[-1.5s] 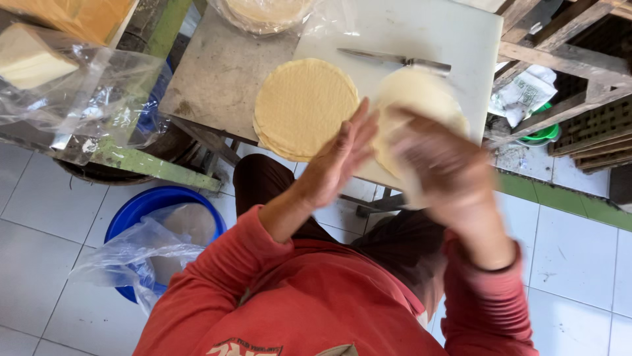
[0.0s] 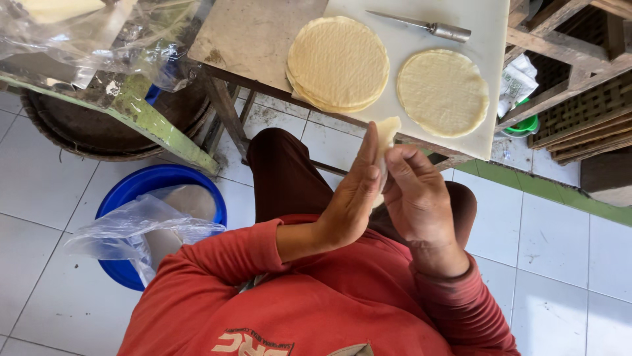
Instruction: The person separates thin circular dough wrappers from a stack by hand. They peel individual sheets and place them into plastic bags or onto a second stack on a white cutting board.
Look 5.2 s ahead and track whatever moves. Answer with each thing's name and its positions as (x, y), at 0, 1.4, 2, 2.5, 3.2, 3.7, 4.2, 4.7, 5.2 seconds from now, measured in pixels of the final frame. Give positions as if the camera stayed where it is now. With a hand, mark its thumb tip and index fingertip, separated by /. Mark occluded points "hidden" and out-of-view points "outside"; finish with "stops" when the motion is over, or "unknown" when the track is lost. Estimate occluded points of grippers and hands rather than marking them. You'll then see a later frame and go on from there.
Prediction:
thin round dough wrapper: (383, 158) (370, 151) (371, 155) (373, 158) (373, 159) (370, 164) (361, 171) (355, 175) (356, 178)
thin round dough wrapper: (383, 158) (370, 151) (371, 155) (373, 158) (373, 159) (368, 164) (358, 171) (352, 175) (352, 177)
left hand: (371, 175)/(368, 130) (354, 164)/(361, 131) (351, 162)/(361, 132) (350, 162)/(365, 133) (363, 172)/(364, 140) (365, 178)/(363, 152) (347, 165)/(354, 166) (354, 165)/(355, 170) (352, 165)/(353, 167)
right hand: (400, 155)/(386, 151) (375, 178)/(364, 171) (369, 180)/(361, 172) (371, 180)/(361, 177) (371, 177)/(365, 177) (372, 178)/(369, 177) (372, 178)/(369, 177) (369, 180)/(367, 182) (373, 175)/(374, 174)

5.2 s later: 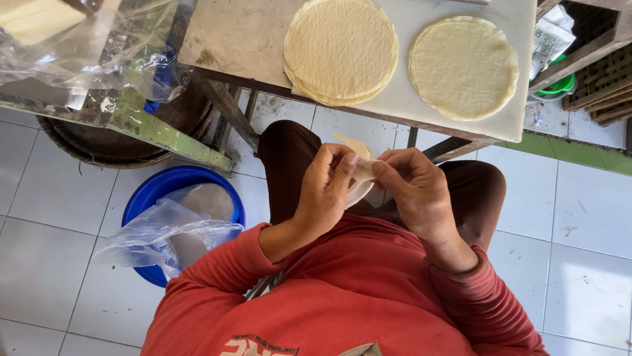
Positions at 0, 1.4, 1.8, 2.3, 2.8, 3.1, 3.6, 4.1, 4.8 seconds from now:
thin round dough wrapper: (361, 172) (374, 179) (377, 181) (373, 179) (365, 187) (372, 174) (400, 169) (409, 154) (433, 158)
thin round dough wrapper: (357, 172) (367, 179) (375, 181) (354, 169) (363, 187) (373, 172) (407, 162) (421, 145) (449, 148)
left hand: (356, 159)/(357, 160) (361, 159)/(362, 162) (370, 163)/(369, 156) (363, 159)/(364, 162) (373, 165)/(368, 163) (385, 167)/(379, 156) (379, 150)/(376, 151) (383, 133)/(381, 135) (407, 141)/(398, 137)
right hand: (379, 168)/(381, 166) (391, 164)/(387, 166) (384, 170)/(379, 171) (396, 162)/(389, 157) (382, 169)/(377, 162) (385, 171)/(380, 161) (409, 158)/(403, 154) (425, 135)/(416, 132) (436, 142)/(430, 141)

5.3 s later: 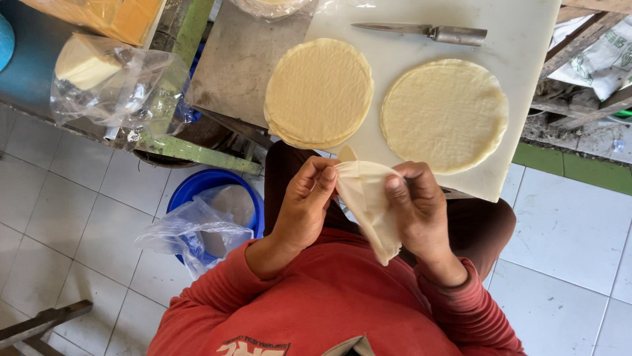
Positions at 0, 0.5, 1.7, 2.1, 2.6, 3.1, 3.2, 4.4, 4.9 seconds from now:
thin round dough wrapper: (373, 206) (366, 208) (434, 178) (546, 228) (496, 245) (362, 176) (365, 176) (487, 121) (368, 170)
thin round dough wrapper: (363, 203) (356, 206) (322, 159) (218, 20) (318, 99) stops
left hand: (329, 172)/(343, 172) (333, 177)/(345, 178) (268, 116)/(274, 118) (252, 34)/(256, 32) (388, 196)/(403, 197) (379, 183)/(401, 159) (393, 194)/(400, 163) (344, 136)/(380, 124) (326, 137)/(389, 122)
right hand: (390, 182)/(387, 180) (379, 179)/(375, 178) (504, 166)/(491, 170) outside/(611, 232) (538, 226)/(533, 224) (424, 214)/(444, 195) (437, 206)/(449, 181) (458, 198)/(450, 157) (370, 221)/(386, 176)

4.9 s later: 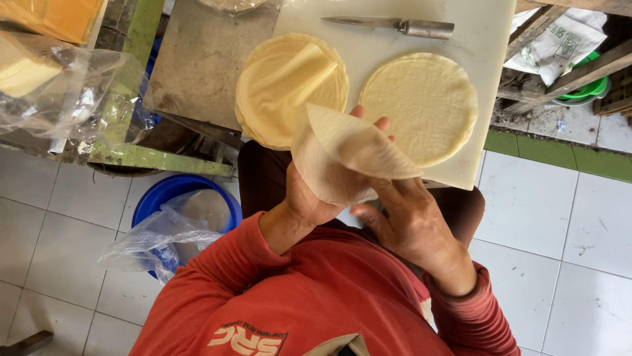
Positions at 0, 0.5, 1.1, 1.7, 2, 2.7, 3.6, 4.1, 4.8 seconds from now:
thin round dough wrapper: (348, 158) (369, 154) (434, 125) (412, 110) (414, 108) (411, 113) (404, 100) stops
thin round dough wrapper: (291, 87) (291, 87) (291, 87) (291, 87) (291, 87) (291, 87) (291, 87) (291, 87) (288, 106)
left hand: (301, 127)/(364, 107) (307, 122)/(369, 115) (365, 119)/(377, 97) (376, 137)/(353, 82) (369, 134)/(355, 79) (365, 139)/(356, 88) (362, 153)/(357, 127) (266, 103)/(252, 85) (286, 107)/(301, 61)
right hand: (354, 210)/(366, 162) (418, 163)/(450, 122) (462, 134)/(490, 90) (442, 123)/(460, 97) (449, 120)/(461, 101) (445, 127)/(466, 103) (442, 122)/(465, 97) (336, 73)/(346, 60) (304, 82)/(305, 65)

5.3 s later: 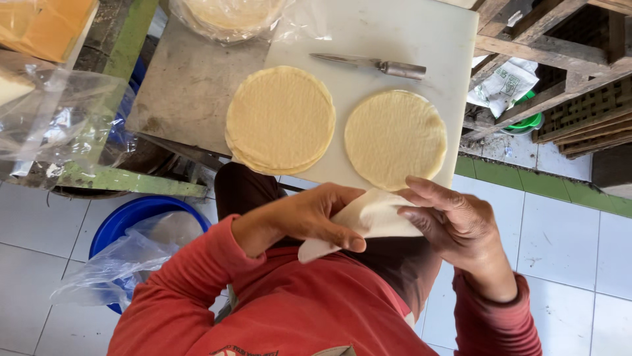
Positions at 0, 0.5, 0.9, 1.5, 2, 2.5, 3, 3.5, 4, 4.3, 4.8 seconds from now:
thin round dough wrapper: (363, 222) (374, 220) (400, 216) (393, 148) (392, 148) (392, 143) (396, 142) (405, 144) (406, 137) stops
left hand: (359, 247)/(380, 226) (394, 241)/(404, 219) (416, 240)/(425, 214) (370, 119)/(360, 108) (356, 127)/(357, 103) (351, 128)/(356, 105) (350, 127)/(356, 105) (397, 147)/(392, 115) (373, 175)/(370, 151) (239, 165)/(226, 156) (248, 142)/(242, 134)
right hand: (409, 217)/(416, 180) (468, 212)/(453, 194) (452, 213)/(433, 196) (425, 121)/(429, 110) (432, 121)/(437, 106) (435, 117)/(442, 105) (438, 123)/(451, 108) (433, 128)/(447, 105) (396, 148)/(409, 122) (282, 160)/(283, 148) (255, 145)/(256, 143)

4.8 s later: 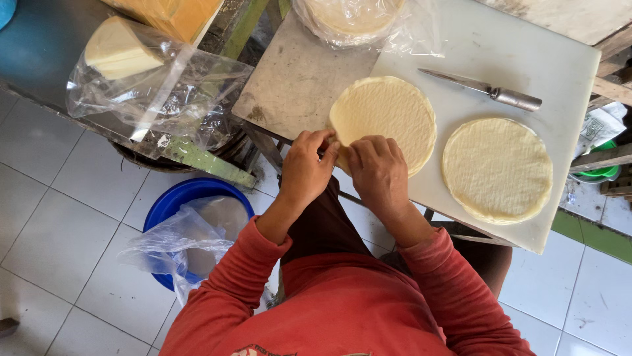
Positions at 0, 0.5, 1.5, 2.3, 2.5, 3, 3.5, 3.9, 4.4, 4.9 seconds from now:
stack of round dough wrappers: (383, 127) (390, 124) (384, 151) (388, 174) (391, 174) (396, 175) (373, 173) (382, 169) (392, 174) (387, 168)
thin round dough wrapper: (381, 125) (389, 122) (383, 149) (374, 161) (376, 163) (378, 161) (384, 165) (380, 161) (389, 166) (430, 170)
left hand: (338, 144)/(333, 135) (332, 122)/(327, 109) (338, 154)/(347, 140) (352, 187)/(345, 159) (350, 187)/(349, 161) (357, 176)/(351, 156) (333, 162)/(332, 155) (362, 163)/(363, 145) (371, 165)/(377, 145) (358, 130)/(373, 126)
right hand: (351, 150)/(354, 148) (341, 162)/(353, 140) (388, 209)/(371, 196) (360, 174)/(356, 174) (360, 177)/(357, 175) (368, 171)/(367, 171) (388, 167)/(389, 172) (368, 154)/(380, 146) (381, 149)/(386, 152) (481, 141)/(470, 146)

